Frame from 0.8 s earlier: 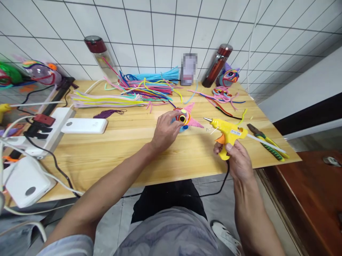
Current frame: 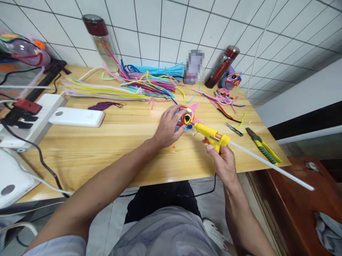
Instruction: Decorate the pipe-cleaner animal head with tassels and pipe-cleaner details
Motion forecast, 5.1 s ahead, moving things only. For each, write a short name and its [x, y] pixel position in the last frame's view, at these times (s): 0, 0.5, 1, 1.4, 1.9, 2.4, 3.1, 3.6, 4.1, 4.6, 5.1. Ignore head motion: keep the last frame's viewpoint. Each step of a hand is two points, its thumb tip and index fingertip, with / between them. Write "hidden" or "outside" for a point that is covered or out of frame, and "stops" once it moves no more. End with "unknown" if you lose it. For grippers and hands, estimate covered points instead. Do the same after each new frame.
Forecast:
yellow hot glue gun: [212, 136] [208, 134] [209, 134] [209, 134] [209, 134] [209, 134] [232, 117] [210, 122] stops
small orange pipe-cleaner piece: [174, 147] [174, 147] [174, 147] [174, 147] [174, 147] [174, 147] [174, 147] [174, 147] [181, 137] [189, 125] [189, 125]
right hand: [206, 145]/[204, 140] [204, 143]/[203, 140] [204, 143]/[203, 141] [204, 143]/[204, 143] [204, 143]/[204, 141] [204, 143]/[204, 141] [231, 122]/[223, 131] [201, 136]/[200, 139] [176, 146]/[174, 148] [192, 123]/[192, 125] [191, 123]/[190, 125]

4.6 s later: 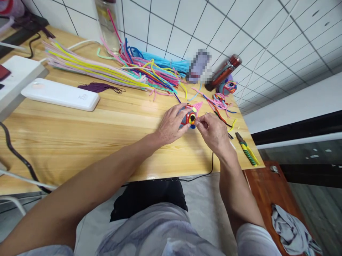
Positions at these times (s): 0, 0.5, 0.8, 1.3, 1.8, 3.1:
right hand: [197, 121]/[196, 124] [195, 121]/[193, 122] [195, 121]/[195, 122] [198, 125]/[194, 125] [195, 127]/[191, 123] [192, 130]/[188, 123]

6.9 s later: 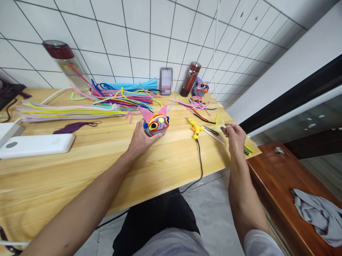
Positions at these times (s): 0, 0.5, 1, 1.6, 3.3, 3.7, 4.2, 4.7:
right hand: [227, 126]/[225, 125] [225, 134]/[223, 132] [223, 135]/[221, 133] [206, 136]/[203, 135] [181, 127]/[179, 129] [205, 117]/[201, 116] [205, 119]/[201, 117] [208, 118]/[204, 116]

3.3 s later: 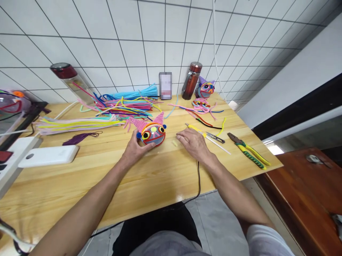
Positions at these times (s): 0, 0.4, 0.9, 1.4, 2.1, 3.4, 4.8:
right hand: [178, 136]/[176, 138] [204, 125]/[201, 124] [205, 127]/[200, 125] [209, 125]/[204, 123] [208, 126]/[205, 124] [201, 131]/[196, 129] [202, 129]/[198, 128]

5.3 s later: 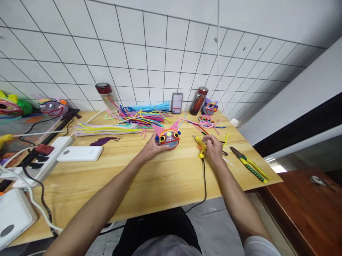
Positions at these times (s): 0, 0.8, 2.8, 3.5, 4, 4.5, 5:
pipe-cleaner animal head with pink ears: [169, 139] [169, 140] [153, 129] [138, 128] [148, 128] [162, 134] [166, 139]
left hand: [171, 146]/[164, 134] [171, 148]/[163, 137] [153, 134]/[149, 129] [135, 131]/[134, 129] [151, 132]/[144, 129] [163, 141]/[157, 132] [168, 149]/[158, 137]
right hand: [206, 140]/[203, 138] [215, 119]/[213, 119] [160, 126]/[160, 124] [164, 117]/[162, 116] [166, 113]/[165, 114] [181, 132]/[181, 134] [205, 152]/[204, 151]

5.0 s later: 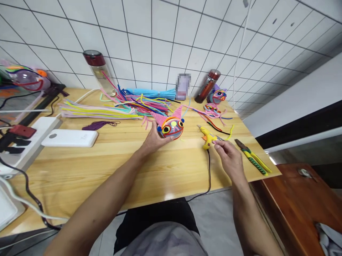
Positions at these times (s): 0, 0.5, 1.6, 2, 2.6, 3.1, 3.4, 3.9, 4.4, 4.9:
right hand: [214, 144]/[212, 143] [217, 159]/[213, 160] [218, 160]/[214, 158] [217, 157]/[212, 156] [214, 126]/[211, 128] [211, 125]/[211, 127] [208, 127]/[206, 128] [210, 122]/[211, 124] [216, 121]/[213, 120] [201, 128]/[196, 127]

